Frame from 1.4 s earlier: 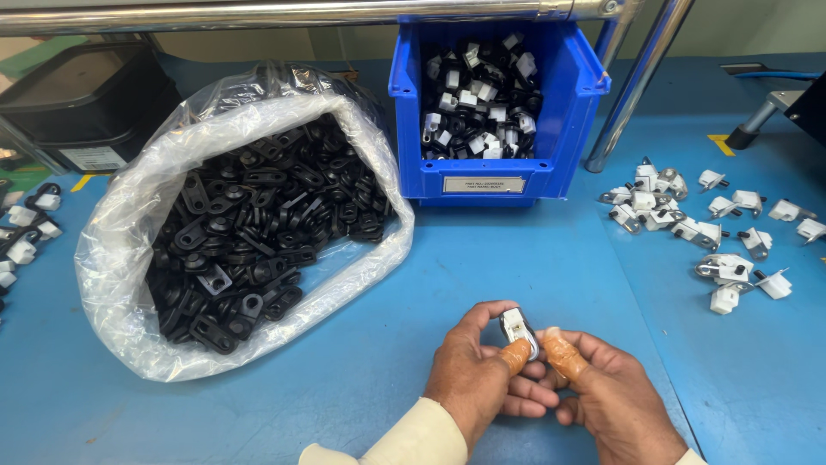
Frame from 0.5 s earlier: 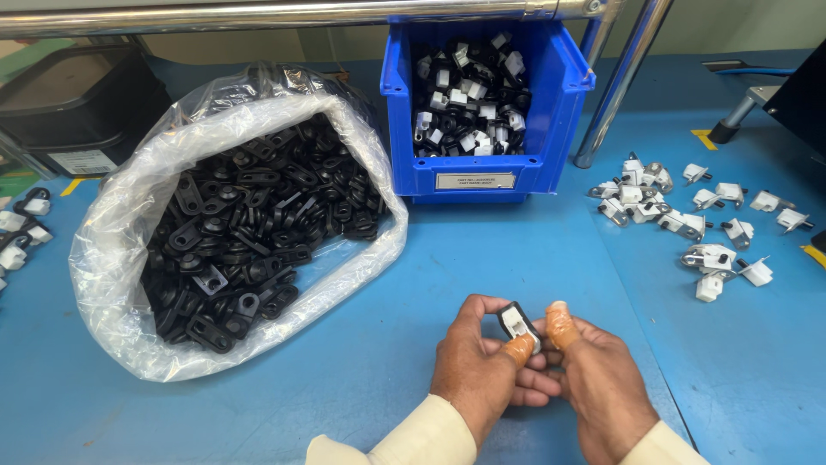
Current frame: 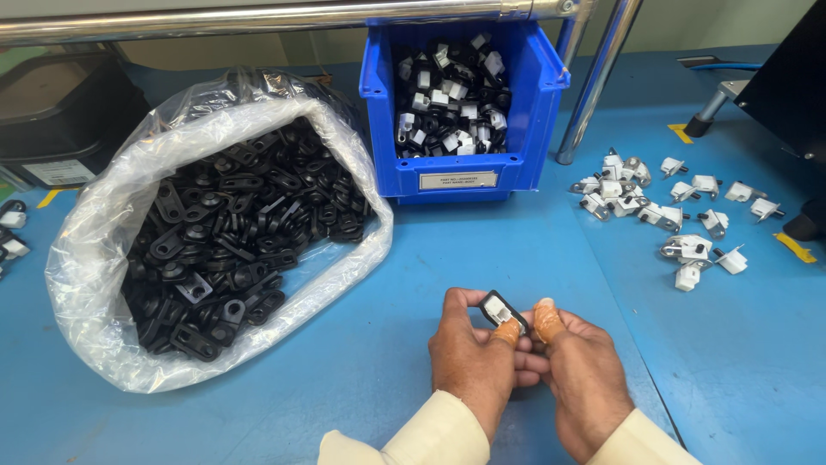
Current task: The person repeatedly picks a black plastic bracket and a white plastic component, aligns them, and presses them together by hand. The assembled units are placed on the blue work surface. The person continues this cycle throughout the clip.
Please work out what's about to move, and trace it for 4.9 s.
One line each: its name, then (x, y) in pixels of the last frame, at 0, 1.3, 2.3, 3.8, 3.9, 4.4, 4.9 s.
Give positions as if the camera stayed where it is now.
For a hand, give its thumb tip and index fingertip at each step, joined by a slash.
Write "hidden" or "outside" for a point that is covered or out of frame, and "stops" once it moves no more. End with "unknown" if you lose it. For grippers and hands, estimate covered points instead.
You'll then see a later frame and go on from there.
white component with black bracket fitted: (503, 315) (523, 320) (531, 323) (536, 320) (530, 318) (527, 320) (471, 154)
left hand: (511, 322)/(491, 300) (520, 319)/(515, 319) (525, 333)/(524, 333) (528, 309)/(524, 325) (539, 325)/(522, 318) (527, 339)/(518, 325) (443, 375)/(439, 361)
right hand: (544, 307)/(523, 325) (564, 300)/(544, 315) (544, 313)/(536, 324) (550, 317)/(539, 311) (555, 314)/(543, 312) (560, 319)/(546, 314) (496, 155)/(482, 158)

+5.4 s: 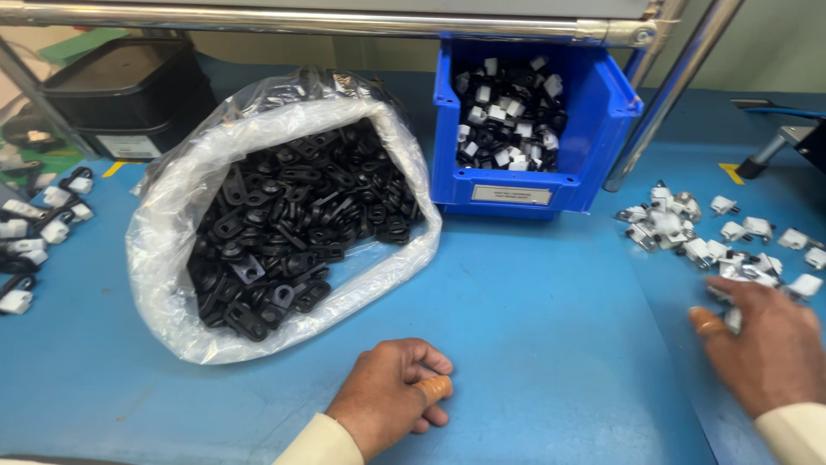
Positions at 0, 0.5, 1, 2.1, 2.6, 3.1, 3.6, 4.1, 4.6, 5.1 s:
white plastic component with metal tab: (733, 318) (740, 336) (671, 323) (597, 347) (595, 348) (589, 345) (575, 336) (555, 351) (541, 362) (540, 348)
black plastic bracket: hidden hidden hidden hidden (447, 290) (466, 334) (522, 360) (534, 374) (519, 375) (521, 373)
left hand: (447, 385)/(448, 378) (428, 361)/(430, 356) (327, 228)/(326, 215) (370, 229)/(364, 238) (436, 297)/(425, 283) (456, 335)/(444, 336) (526, 350)/(505, 343) (541, 374)/(497, 373) (506, 356)/(501, 373) (519, 352)/(509, 349)
right hand: (699, 319)/(715, 290) (729, 346)/(756, 321) (663, 341)/(674, 313) (586, 364)/(598, 342) (584, 365)/(592, 331) (568, 352)/(584, 335) (566, 347)/(561, 333) (542, 356)/(546, 337) (531, 372)/(533, 350) (521, 365)/(530, 329)

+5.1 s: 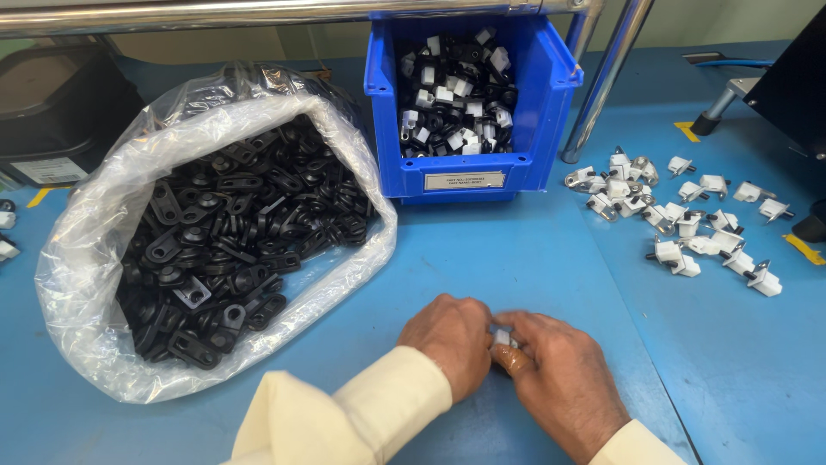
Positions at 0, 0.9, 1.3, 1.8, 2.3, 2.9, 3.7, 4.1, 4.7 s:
black plastic bracket: (494, 360) (496, 358) (494, 355) (495, 355) (498, 357) (495, 355) (491, 340) stops
left hand: (490, 339)/(480, 337) (486, 338)/(484, 359) (491, 352)/(475, 351) (502, 350)/(479, 355) (486, 347)/(483, 358) (494, 366)/(494, 337) (498, 349)/(493, 346) (508, 353)/(509, 335) (497, 356)/(495, 331)
right hand: (493, 352)/(500, 315) (501, 339)/(498, 317) (494, 334)/(492, 310) (498, 332)/(494, 319) (492, 333)/(491, 313) (498, 330)/(503, 334) (511, 332)/(499, 321) (517, 341)/(510, 315) (518, 352)/(511, 331)

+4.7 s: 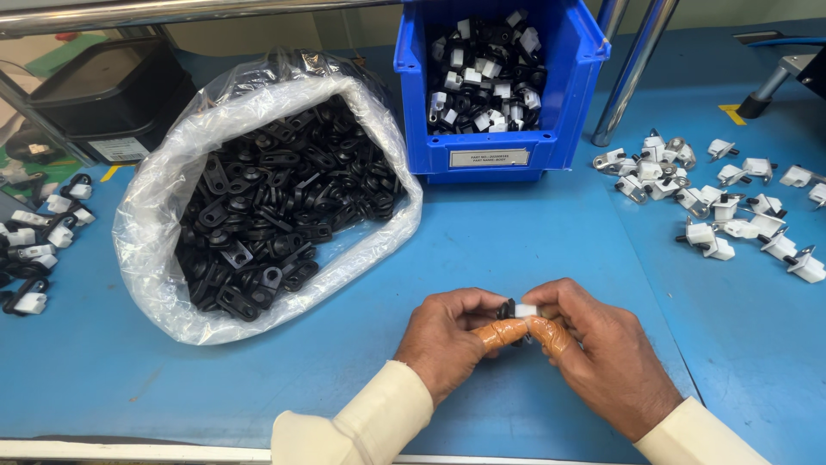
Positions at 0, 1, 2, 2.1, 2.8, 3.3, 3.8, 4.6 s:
white plastic component with metal tab: (524, 311) (517, 320) (515, 320) (519, 319) (515, 302) (519, 323) (518, 331) (531, 331)
black plastic bracket: (510, 315) (506, 314) (516, 330) (517, 327) (508, 304) (514, 315) (516, 322) (529, 329)
left hand: (513, 328)/(513, 306) (503, 324)/(504, 316) (512, 319)/(522, 306) (515, 316)/(521, 299) (514, 311)/(515, 285) (510, 313)/(520, 295) (515, 317)/(523, 311) (534, 335)/(532, 299)
right hand: (534, 326)/(528, 306) (510, 335)/(530, 303) (522, 317)/(524, 300) (523, 310)/(530, 289) (534, 303)/(532, 318) (532, 314)/(536, 330) (531, 317)/(528, 333) (546, 319)/(545, 328)

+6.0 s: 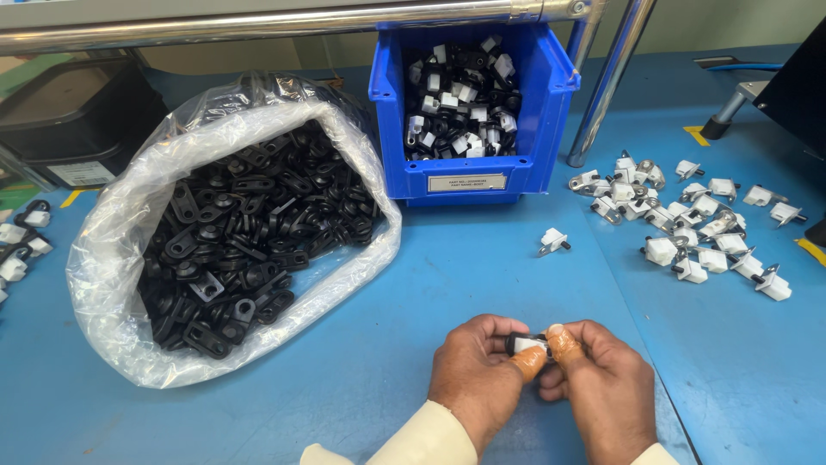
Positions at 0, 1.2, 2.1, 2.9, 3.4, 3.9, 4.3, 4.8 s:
black plastic bracket: (519, 345) (528, 339) (533, 345) (528, 341) (534, 347) (542, 349) (529, 354) (534, 347)
left hand: (539, 351)/(527, 335) (528, 348)/(530, 341) (533, 345)/(549, 345) (540, 349)/(549, 347) (537, 354)/(535, 347) (546, 362)/(531, 346) (551, 366)/(530, 343) (552, 365)/(537, 360)
right hand: (554, 331)/(545, 343) (574, 318)/(547, 343) (567, 323)/(540, 356) (552, 323)/(541, 352) (563, 317)/(543, 344) (565, 305)/(549, 338) (539, 327)/(547, 340) (560, 341)/(546, 322)

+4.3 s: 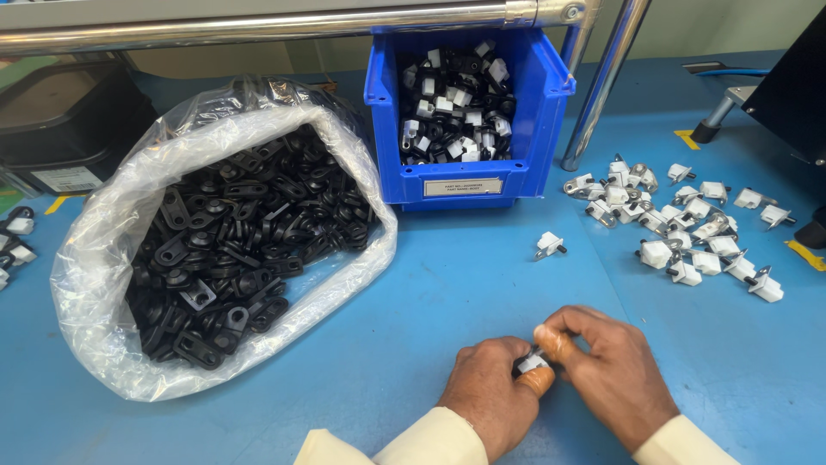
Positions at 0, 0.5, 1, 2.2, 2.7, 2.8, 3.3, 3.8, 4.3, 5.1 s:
white plastic component with metal tab: (550, 244) (550, 244) (550, 244) (550, 244) (550, 244) (550, 244) (559, 306) (546, 338) (517, 350) (536, 339)
black plastic bracket: hidden hidden hidden hidden hidden hidden hidden hidden (406, 283) (457, 325)
left hand: (549, 372)/(527, 348) (550, 371)/(535, 366) (549, 371)/(538, 361) (525, 389)/(516, 367) (433, 382)/(437, 378) (418, 386)/(422, 381) (283, 273)/(288, 257) (281, 244)/(284, 235) (399, 279)/(392, 272) (449, 312)/(436, 315)
right hand: (536, 332)/(544, 345) (557, 345)/(543, 327) (561, 352)/(558, 348) (547, 365)/(537, 363) (572, 251)/(572, 228) (587, 245)/(590, 223) (551, 319)/(548, 294) (538, 331)/(535, 309) (520, 348)/(518, 324) (531, 356)/(538, 308)

